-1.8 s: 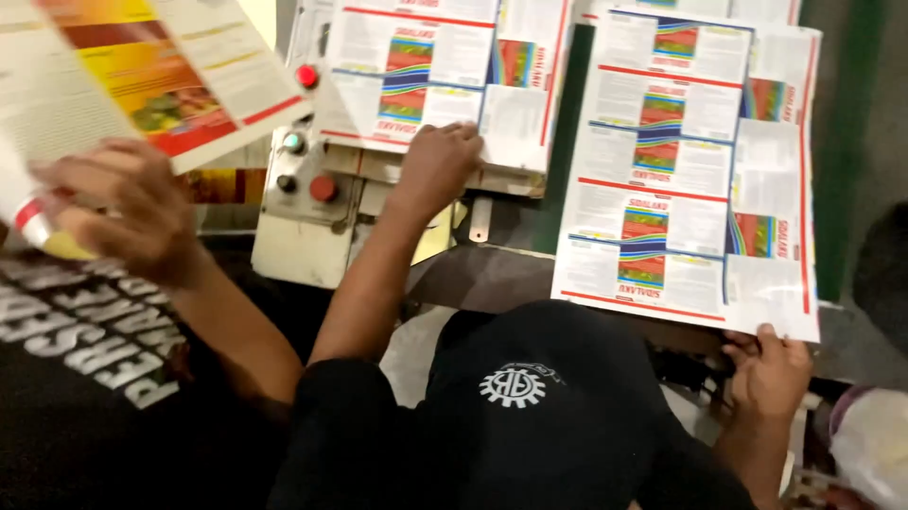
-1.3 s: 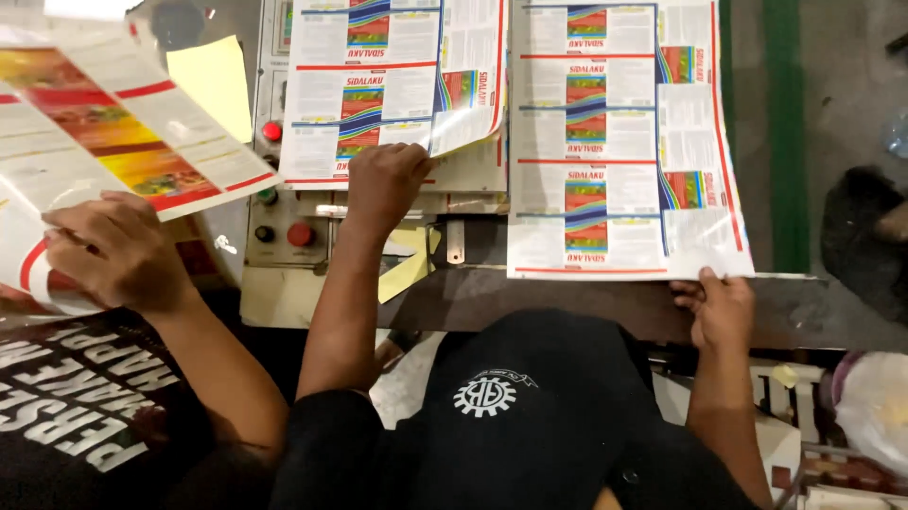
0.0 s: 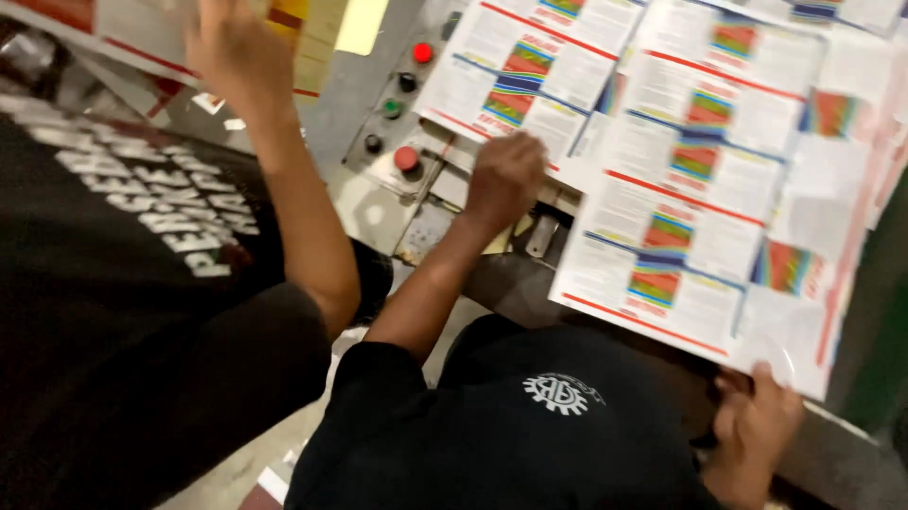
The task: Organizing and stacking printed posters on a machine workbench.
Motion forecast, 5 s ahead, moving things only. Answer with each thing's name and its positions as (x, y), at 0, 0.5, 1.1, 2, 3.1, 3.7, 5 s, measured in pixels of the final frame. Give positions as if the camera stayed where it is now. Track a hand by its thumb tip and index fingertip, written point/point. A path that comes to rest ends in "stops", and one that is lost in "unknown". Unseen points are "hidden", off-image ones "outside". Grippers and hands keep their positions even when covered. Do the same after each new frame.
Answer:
white and blue SIDALAKU poster: (731, 191) (729, 226) (741, 236) (852, 104) (728, 83) stops
left hand: (541, 160)/(539, 157) (373, 160)/(354, 147) (382, 138)/(358, 125) (374, 134)/(363, 128) (376, 157)/(367, 151) (382, 157)/(366, 151) (404, 165)/(390, 151)
right hand: (763, 365)/(768, 351) (781, 399)/(782, 386) (768, 403)/(769, 394) (811, 264)/(800, 261) (794, 348)/(796, 347) (793, 323)/(758, 337) unknown

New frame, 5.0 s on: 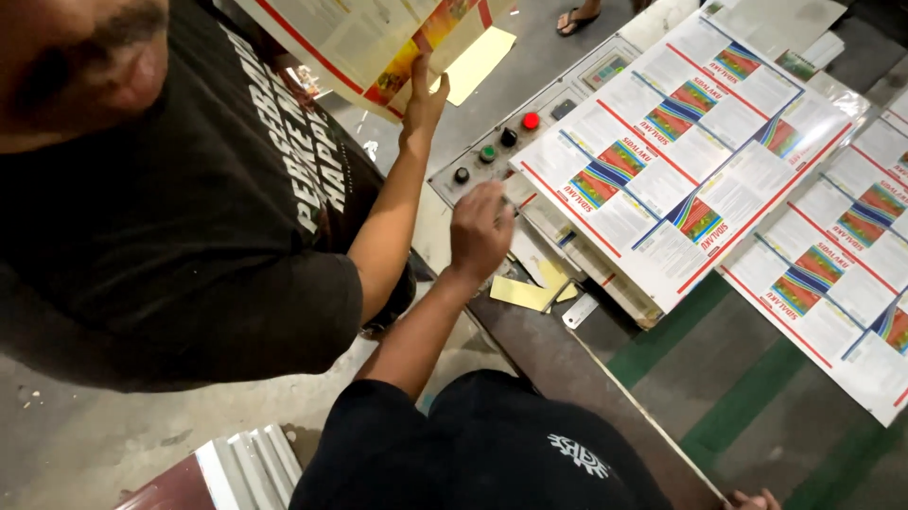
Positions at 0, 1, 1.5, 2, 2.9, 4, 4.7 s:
red and yellow fruit poster: hidden (487, 58) (707, 169) (676, 283) (788, 394) (812, 433) (810, 432)
left hand: (503, 205)/(496, 187) (451, 87)/(469, 100) (683, 280)/(697, 273) (615, 352)/(621, 347) (613, 302)/(614, 295) (623, 314)/(625, 307) (626, 316)/(628, 310)

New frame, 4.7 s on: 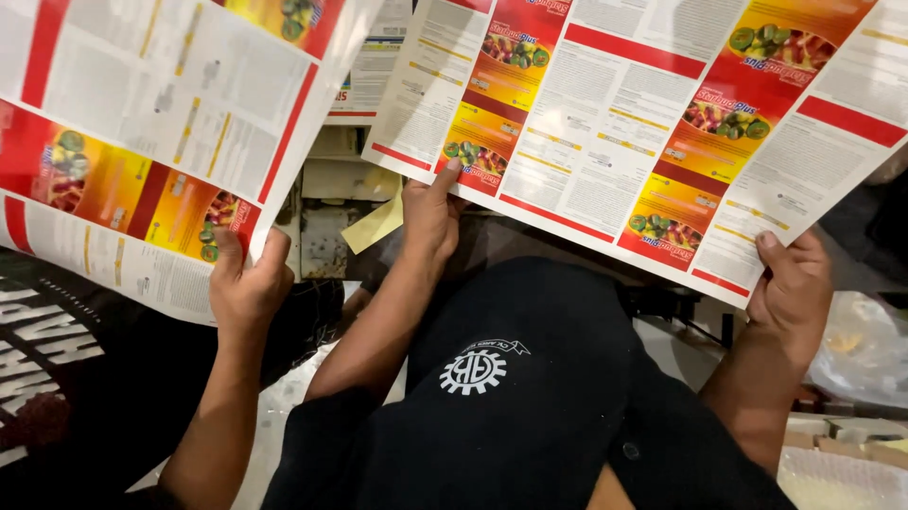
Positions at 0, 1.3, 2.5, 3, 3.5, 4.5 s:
red and yellow fruit poster: (631, 113) (541, 92) (527, 229) stops
red and yellow fruit poster: (149, 127) (149, 127) (440, 67) (504, 101) (505, 100) (486, 110)
left hand: (453, 161)/(455, 152) (381, 171)/(334, 163) (428, 188)/(439, 181) (405, 176)/(411, 175) (377, 178)/(390, 179) (466, 208)/(485, 235)
right hand: (766, 236)/(772, 211) (677, 197)/(675, 172) (683, 151)/(629, 150) (644, 164)/(646, 150) (666, 156)/(681, 142) (657, 181)/(653, 149)

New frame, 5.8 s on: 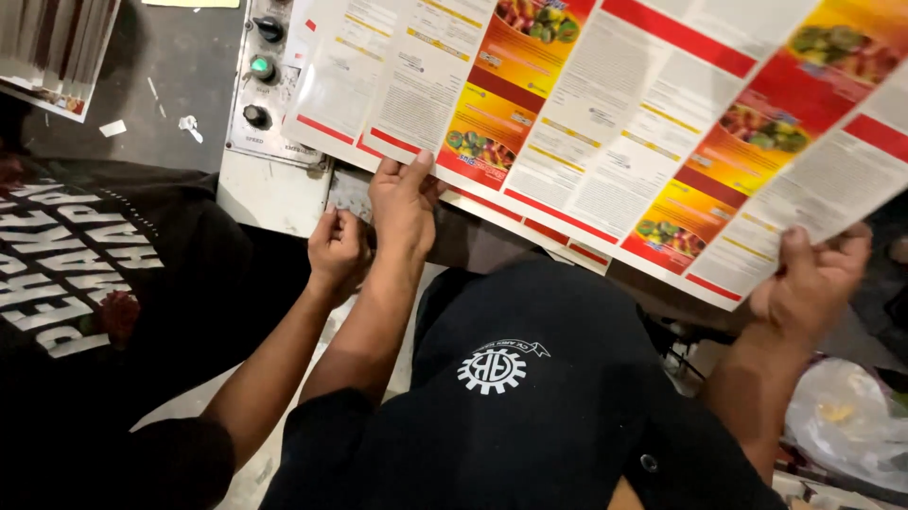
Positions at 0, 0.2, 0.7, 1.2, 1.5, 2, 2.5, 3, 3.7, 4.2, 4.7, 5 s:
red and yellow fruit poster: (653, 113) (662, 120) (675, 114) (664, 122) (664, 129) (656, 129) (617, 148) (544, 133) (528, 128) (492, 121) (496, 110) (487, 88)
left hand: (424, 152)/(419, 142) (434, 154)/(432, 145) (442, 155)/(438, 143) (443, 151)/(441, 140) (447, 150)/(445, 138) (419, 141)/(419, 126) (408, 134)/(384, 114) (482, 191)/(453, 140) (519, 275)/(504, 272) (496, 234)/(497, 227) (505, 211)/(500, 184) (502, 203)/(501, 179)
right hand: (791, 229)/(827, 214) (816, 239)/(858, 224) (812, 243)/(851, 227) (817, 242)/(858, 222) (817, 246)/(855, 223) (817, 248)/(855, 227) (775, 247)/(797, 232) (700, 217)/(711, 200) (674, 215)/(684, 203) (642, 211)/(636, 203) (637, 217)/(632, 204) (657, 202)/(635, 191)

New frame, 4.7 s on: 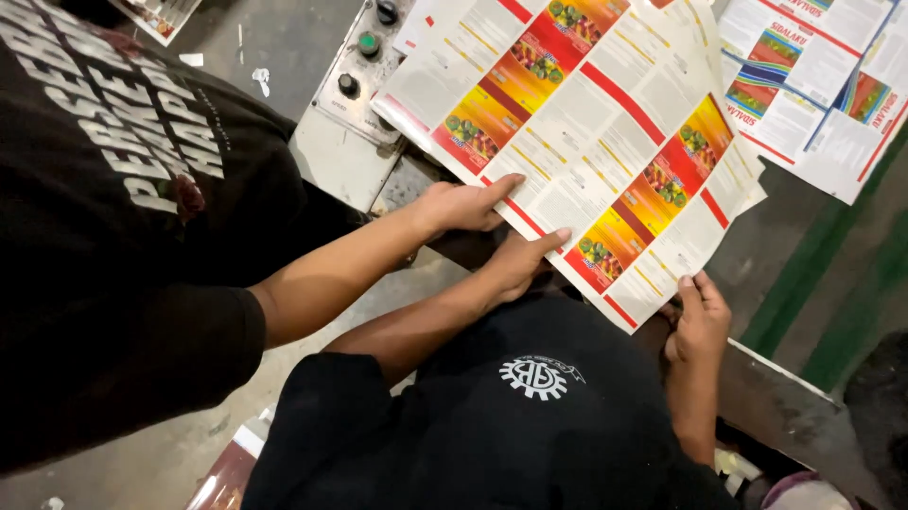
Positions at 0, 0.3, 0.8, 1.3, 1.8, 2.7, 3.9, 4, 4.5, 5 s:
red and yellow fruit poster: (582, 142) (582, 119) (574, 114) (541, 106) (569, 99) (516, 221) (583, 181) (597, 168) (627, 102) (628, 91)
bunch of red and yellow fruit posters: hidden hidden (367, 67) (334, 87) (330, 107) hidden hidden hidden hidden hidden
left hand: (567, 235)/(565, 210) (569, 226)/(571, 205) (563, 210)/(560, 189) (564, 214)/(554, 186) (552, 211)/(548, 189) (486, 210)/(496, 208) (500, 217)/(497, 212) (505, 228)/(507, 225) (530, 205)/(535, 213) (521, 187)/(528, 183)
right hand: (686, 278)/(683, 265) (712, 268)/(690, 253) (693, 225)/(674, 204) (660, 224)/(656, 197) (654, 218)/(661, 190) (745, 305)/(735, 281) (695, 285)/(706, 265) (695, 288)/(703, 268) (727, 239)/(729, 221) (703, 226)/(705, 206)

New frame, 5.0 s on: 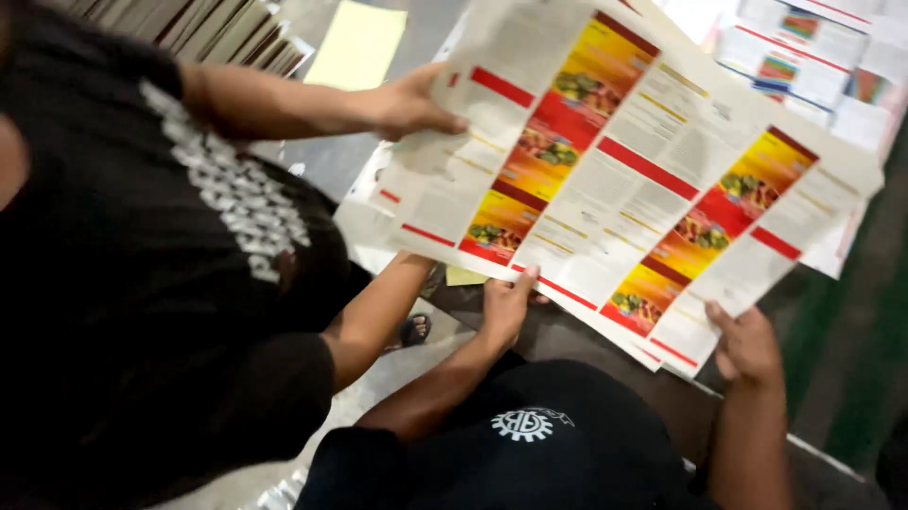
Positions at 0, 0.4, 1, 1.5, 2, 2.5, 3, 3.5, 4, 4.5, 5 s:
red and yellow fruit poster: (624, 184) (622, 167) (617, 139) (587, 129) (564, 173) (594, 190) (686, 215) (766, 250) (756, 251) (746, 245) (736, 243)
bunch of red and yellow fruit posters: hidden hidden hidden (546, 307) (558, 316) (562, 301) (468, 150) (546, 135) (546, 135) (546, 135) hidden
left hand: (529, 267)/(536, 263) (526, 256)/(533, 259) (534, 243)/(536, 245) (485, 207)/(492, 205) (510, 225)/(511, 219) (507, 226)/(512, 221) (513, 221)/(516, 214) (502, 207)/(501, 213) (505, 190)/(499, 180) (519, 234)/(488, 185) (508, 239)/(514, 201)
right hand: (708, 305)/(708, 286) (703, 300)/(704, 278) (716, 283)/(717, 257) (661, 268)/(658, 253) (661, 275)/(664, 266) (715, 298)/(712, 281) (751, 332)/(751, 301) (797, 390)/(803, 361) (780, 391)/(788, 358) (774, 380)/(784, 348) (777, 378)/(771, 347)

